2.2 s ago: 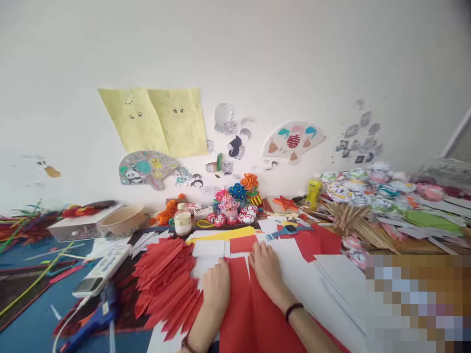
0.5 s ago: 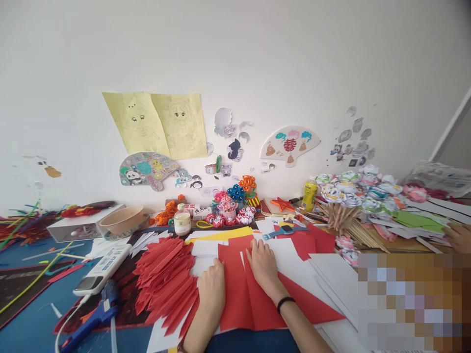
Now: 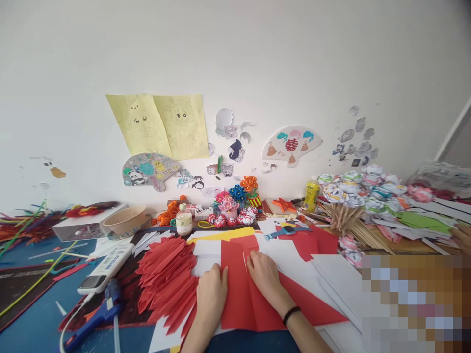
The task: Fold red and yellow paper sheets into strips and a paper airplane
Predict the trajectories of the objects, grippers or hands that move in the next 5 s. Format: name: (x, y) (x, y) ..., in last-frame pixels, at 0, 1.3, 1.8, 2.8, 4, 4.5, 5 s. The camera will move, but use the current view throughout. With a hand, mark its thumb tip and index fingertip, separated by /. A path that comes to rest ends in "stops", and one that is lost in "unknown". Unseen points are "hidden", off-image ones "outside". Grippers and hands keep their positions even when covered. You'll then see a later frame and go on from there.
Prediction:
red square paper sheet: (271, 297) (275, 298) (273, 297) (265, 278) (272, 272) stops
red rectangular paper strip: (235, 280) (234, 293) (234, 292) (229, 276) (225, 277) (228, 275) (229, 272)
left hand: (224, 267)/(221, 277) (221, 281)/(219, 290) (220, 274)/(220, 285) (219, 266)/(217, 274) (215, 281)/(213, 291) (219, 284)/(219, 281) (217, 287)/(216, 290)
right hand: (252, 256)/(252, 262) (253, 263)/(249, 264) (263, 254)/(262, 260) (254, 257)/(254, 264) (249, 262)/(251, 271) (250, 285)/(249, 282) (253, 299)/(247, 279)

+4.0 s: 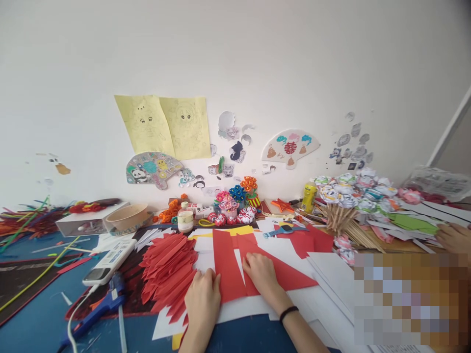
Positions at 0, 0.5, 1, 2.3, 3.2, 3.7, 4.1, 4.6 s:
red square paper sheet: (271, 268) (271, 264) (271, 266) (266, 272) (302, 263) (283, 239) (239, 249) (194, 233)
red rectangular paper strip: (228, 265) (231, 262) (231, 260) (223, 264) (240, 267) (245, 275) (229, 315) (229, 315)
left hand: (216, 274)/(215, 284) (221, 276)/(220, 274) (219, 279)/(218, 283) (211, 269)/(214, 274) (228, 268)/(229, 264) (230, 272)/(232, 264) (216, 262)/(222, 264) (176, 257)/(181, 252)
right hand: (249, 258)/(250, 266) (250, 279)/(249, 275) (252, 291)/(247, 273) (263, 257)/(256, 240) (302, 244)/(301, 239) (291, 228)/(286, 225) (255, 230)/(257, 222) (202, 243)/(225, 208)

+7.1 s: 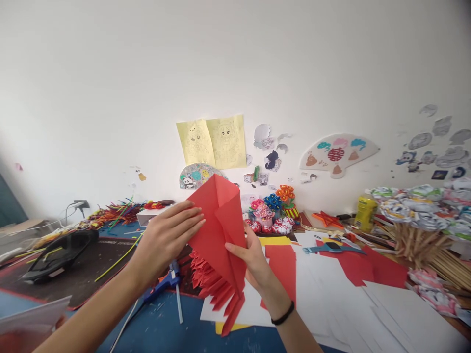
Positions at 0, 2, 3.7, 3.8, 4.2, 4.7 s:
red square paper sheet: (219, 226) (207, 234) (215, 259) (217, 261) (221, 276) (223, 290)
left hand: (192, 229)/(206, 221) (127, 298)/(120, 275) (199, 273)/(198, 263) unknown
right hand: (230, 243)/(238, 214) (232, 241)/(235, 229) (246, 254)/(239, 250) (247, 253)/(239, 249) (248, 259)/(242, 253) (248, 260)/(243, 260)

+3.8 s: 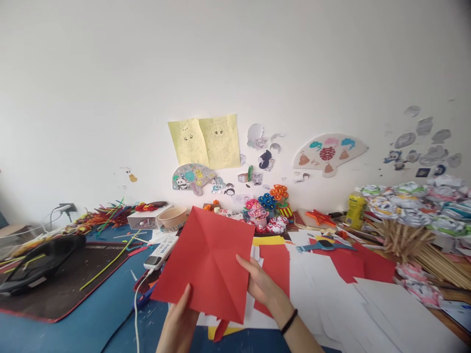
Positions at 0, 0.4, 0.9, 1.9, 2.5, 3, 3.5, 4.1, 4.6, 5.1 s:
red square paper sheet: (208, 264) (212, 279) (215, 294) (204, 285) (148, 269) (156, 267) (164, 265) (176, 278) (162, 266) (176, 263)
right hand: (239, 255)/(231, 251) (240, 261)/(234, 255) (240, 262)/(236, 262) (238, 284)/(236, 284) (245, 253)/(238, 252) (211, 260)/(207, 242) (196, 261)/(191, 253) (215, 252)/(212, 232) (198, 283)/(194, 250) (205, 261)/(200, 259)

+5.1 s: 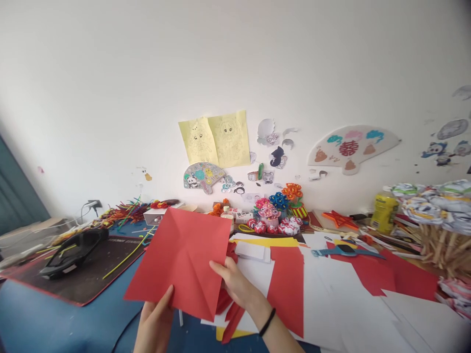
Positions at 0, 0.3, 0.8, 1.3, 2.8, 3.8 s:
red square paper sheet: (184, 261) (184, 264) (190, 261) (181, 271) (210, 271) (195, 268)
left hand: (172, 284)/(165, 270) (174, 281)/(166, 269) (179, 280)/(169, 268) (160, 285)/(157, 277) (192, 298)/(190, 271) unknown
right hand: (212, 260)/(207, 258) (213, 259)/(208, 259) (222, 248)/(215, 247) (215, 257)/(212, 240) (228, 242)/(213, 245) (222, 253)/(213, 246)

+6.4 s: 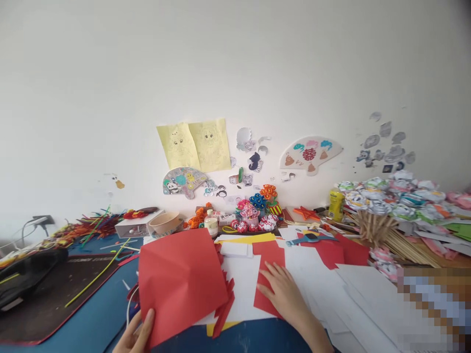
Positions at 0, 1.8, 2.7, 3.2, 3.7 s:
red square paper sheet: (180, 281) (168, 279) (157, 280) (179, 286) (201, 293)
red rectangular paper strip: (269, 276) (270, 279) (261, 290) (256, 290) (303, 295)
left hand: (153, 311)/(148, 304) (146, 313)/(139, 313) (135, 317)/(124, 323) unknown
right hand: (258, 285)/(258, 271) (264, 261)/(277, 244) (262, 258)/(264, 243) (262, 263)/(267, 258) (299, 249)/(297, 248)

